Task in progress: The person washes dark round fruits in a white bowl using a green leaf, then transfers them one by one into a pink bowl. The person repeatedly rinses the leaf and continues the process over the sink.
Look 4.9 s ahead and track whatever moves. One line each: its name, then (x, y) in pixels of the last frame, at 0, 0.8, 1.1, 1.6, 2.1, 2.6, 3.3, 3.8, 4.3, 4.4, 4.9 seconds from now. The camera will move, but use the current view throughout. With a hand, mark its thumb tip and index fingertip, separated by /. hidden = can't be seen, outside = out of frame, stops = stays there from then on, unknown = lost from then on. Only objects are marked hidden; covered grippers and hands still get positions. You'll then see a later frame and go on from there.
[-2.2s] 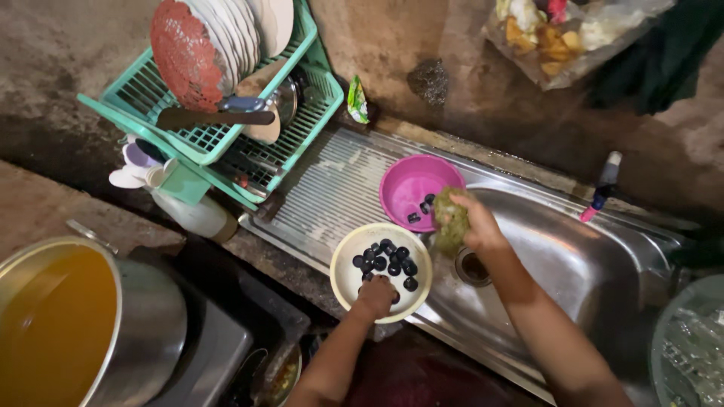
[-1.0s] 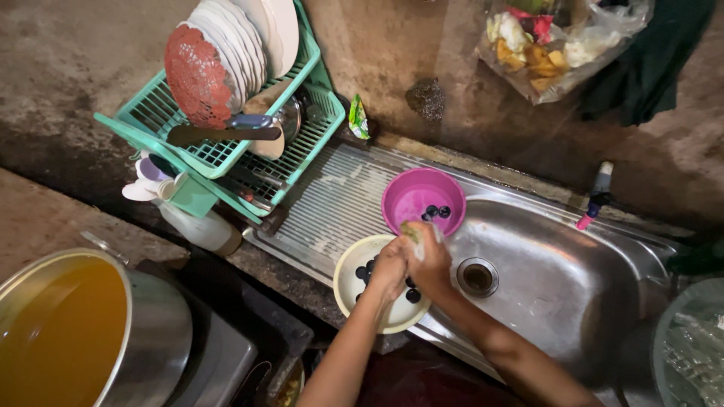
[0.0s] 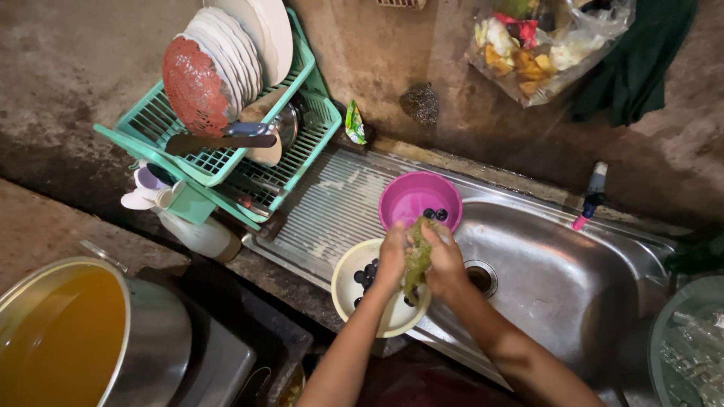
green scrubbing cloth: (416, 258) (421, 247) (403, 236) (432, 233) (439, 224) (459, 229) (423, 268) (435, 274) (447, 247) (425, 236) (439, 230)
left hand: (400, 224)/(412, 225) (394, 219)/(407, 225) (388, 214)/(407, 225) (392, 234)/(399, 245) (397, 306)/(401, 291) (393, 285)/(390, 289) (405, 237)/(411, 238) (414, 232)/(417, 231) (407, 218)/(424, 224) (424, 225)/(431, 221) (431, 238)/(445, 232)
right hand: (426, 228)/(423, 222) (410, 233)/(406, 228) (399, 250)/(394, 230) (419, 226)/(427, 215) (426, 210)/(438, 199) (453, 201)/(456, 195) (413, 250)/(417, 240) (423, 245)/(422, 237) (437, 229)/(436, 215) (428, 234)/(425, 219) (440, 230)/(443, 221)

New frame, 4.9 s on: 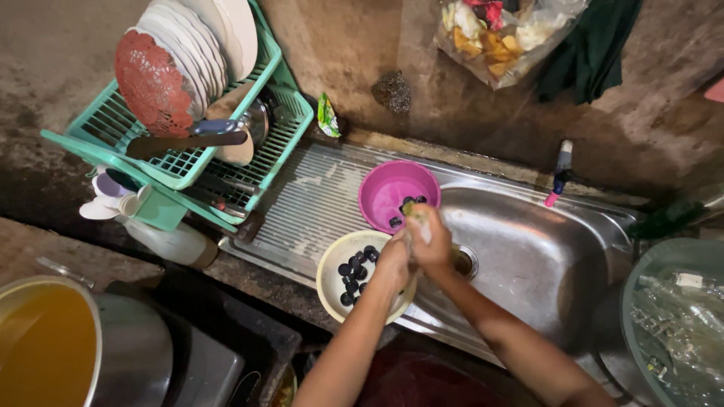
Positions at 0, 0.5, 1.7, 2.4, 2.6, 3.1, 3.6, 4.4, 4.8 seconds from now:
green scrubbing cloth: (415, 220) (399, 264) (380, 282) (380, 282) (380, 282) (380, 282) (380, 282) (375, 281) (366, 272)
dark round cap-like piece: hidden hidden hidden (460, 273) (458, 274) (463, 270) (425, 216) hidden hidden
left hand: (408, 230)/(421, 223) (395, 214)/(400, 206) (455, 300)/(452, 282) (442, 301)/(440, 283) (442, 295)/(439, 279) (438, 288)/(437, 271) (432, 322)/(426, 320) (360, 302)/(362, 297) (356, 294)/(353, 293)
right hand: (416, 221)/(418, 211) (413, 241)/(409, 238) (473, 285)/(471, 281) (455, 280)/(460, 277) (454, 288)/(454, 285) (467, 261)/(462, 269) (434, 214)/(432, 206) (376, 268)/(370, 260) (383, 246)/(374, 244)

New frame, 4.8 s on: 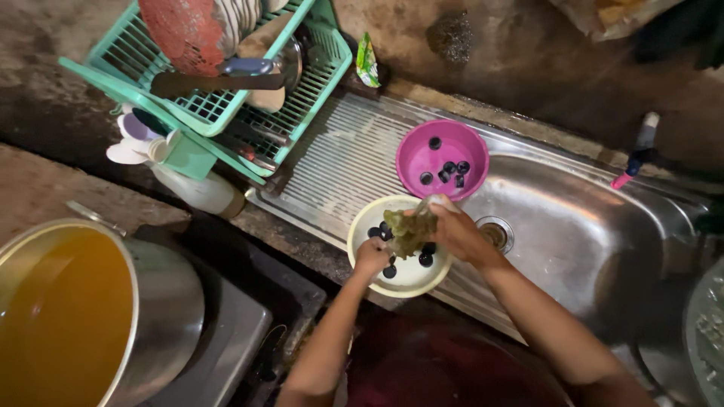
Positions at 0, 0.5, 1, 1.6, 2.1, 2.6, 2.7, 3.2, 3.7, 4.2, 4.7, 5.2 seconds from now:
green scrubbing cloth: (409, 230) (407, 233) (400, 234) (400, 236) (408, 233) (392, 248) (387, 257) (394, 243) (386, 243) (389, 252) (395, 251) (396, 255)
dark round cap-like piece: hidden (390, 225) hidden hidden hidden (392, 226) (389, 224) (416, 182) hidden hidden hidden hidden
left hand: (390, 250)/(388, 250) (394, 232)/(395, 219) (381, 205)/(400, 211) (389, 209)/(400, 219) (396, 222)/(401, 223) (380, 220)/(390, 221) (377, 220)/(386, 221) (396, 259)/(395, 254) (392, 252)/(387, 257) (370, 217)/(381, 229) (364, 214)/(379, 232) (383, 217)/(390, 216)
right hand: (433, 203)/(422, 200) (408, 218)/(406, 209) (397, 240)/(397, 215) (405, 240)/(394, 221) (411, 218)/(401, 204) (398, 239)/(388, 214) (393, 242)/(383, 216) (415, 209)/(412, 197) (411, 257)/(413, 258) (391, 239)/(387, 224) (400, 233)/(396, 225) (392, 240)/(385, 230)

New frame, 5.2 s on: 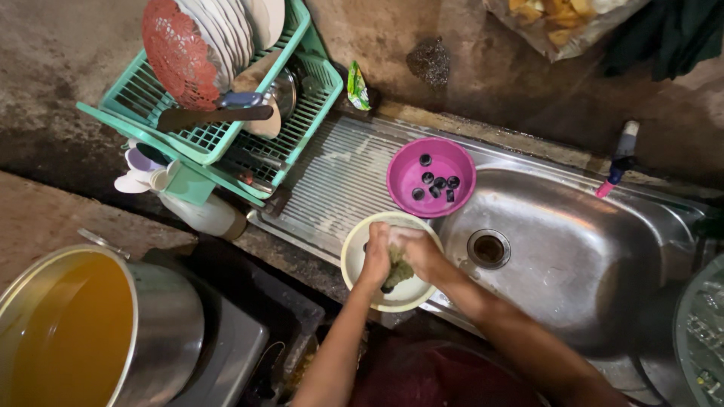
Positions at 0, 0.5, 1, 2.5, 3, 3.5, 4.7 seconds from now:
left hand: (382, 227)/(390, 226) (361, 226)/(378, 236) (392, 236)/(396, 232) (377, 281)/(376, 277) (380, 291)/(377, 283) (382, 291)/(378, 283) (365, 243)/(370, 235)
right hand: (392, 249)/(385, 240) (403, 241)/(399, 230) (403, 242)/(400, 237) (404, 262)/(408, 249) (376, 260)/(374, 248) (373, 264)/(378, 246) (399, 246)/(390, 234)

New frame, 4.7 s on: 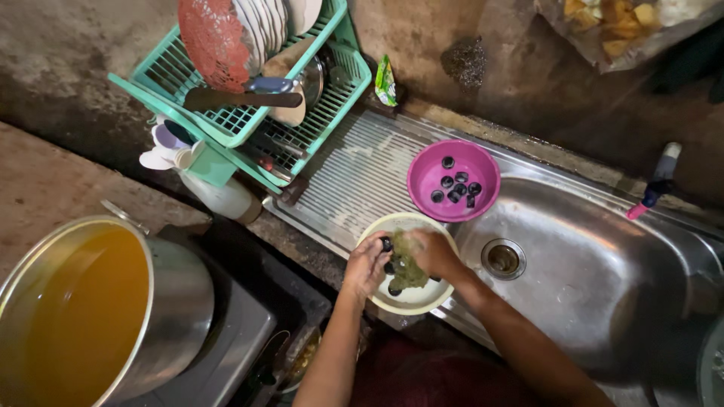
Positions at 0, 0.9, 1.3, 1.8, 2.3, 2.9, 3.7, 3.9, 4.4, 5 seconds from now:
green scrubbing cloth: (406, 261) (410, 262) (404, 239) (409, 247) (416, 270) (415, 270) (414, 256) (412, 258) (418, 260) (405, 236)
dark round cap-like piece: (386, 243) (399, 246) (401, 243) (404, 241) (408, 238) hidden hidden hidden hidden hidden
left hand: (379, 242)/(384, 234) (392, 240)/(396, 235) (406, 246)/(413, 238) (398, 243)/(406, 243) (400, 241)/(403, 243) (391, 268)/(392, 265) (403, 234)/(402, 224) (407, 242)/(409, 225) (410, 240)/(407, 229) (398, 236)/(404, 237)
right hand: (413, 248)/(405, 236) (412, 243)/(407, 233) (411, 239)/(402, 225) (415, 245)/(404, 231) (409, 242)/(409, 233) (436, 263)/(436, 261) (420, 238)/(411, 233) (410, 241)/(406, 235) (416, 246)/(406, 231) (412, 249)/(409, 243)

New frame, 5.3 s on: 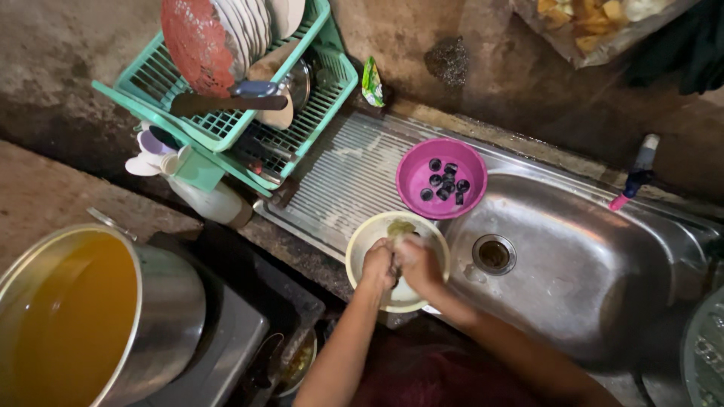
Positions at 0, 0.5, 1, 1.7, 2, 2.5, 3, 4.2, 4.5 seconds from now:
green scrubbing cloth: (400, 235) (409, 253) (413, 269) (408, 269) (418, 252) (399, 271) (406, 261) (407, 264) (411, 257)
dark round cap-like piece: (394, 239) (396, 241) (442, 197) hidden hidden hidden hidden hidden hidden
dark round cap-like piece: hidden hidden hidden hidden hidden (401, 241) (395, 249) (405, 240) (440, 197)
left hand: (394, 242)/(399, 238) (388, 236)/(393, 245) (398, 256)/(396, 257) (390, 278)/(390, 274) (391, 276)/(395, 270) (397, 244)/(401, 235) (390, 241)/(395, 236) (394, 241)/(400, 240) (392, 260)/(392, 260)
right hand: (403, 253)/(398, 247) (411, 266)/(411, 257) (426, 214)/(440, 192) (406, 261)/(411, 267) (428, 224)/(420, 223) (407, 251)/(408, 251) (412, 243)/(409, 237) (404, 244)/(402, 234) (436, 210)/(440, 199)

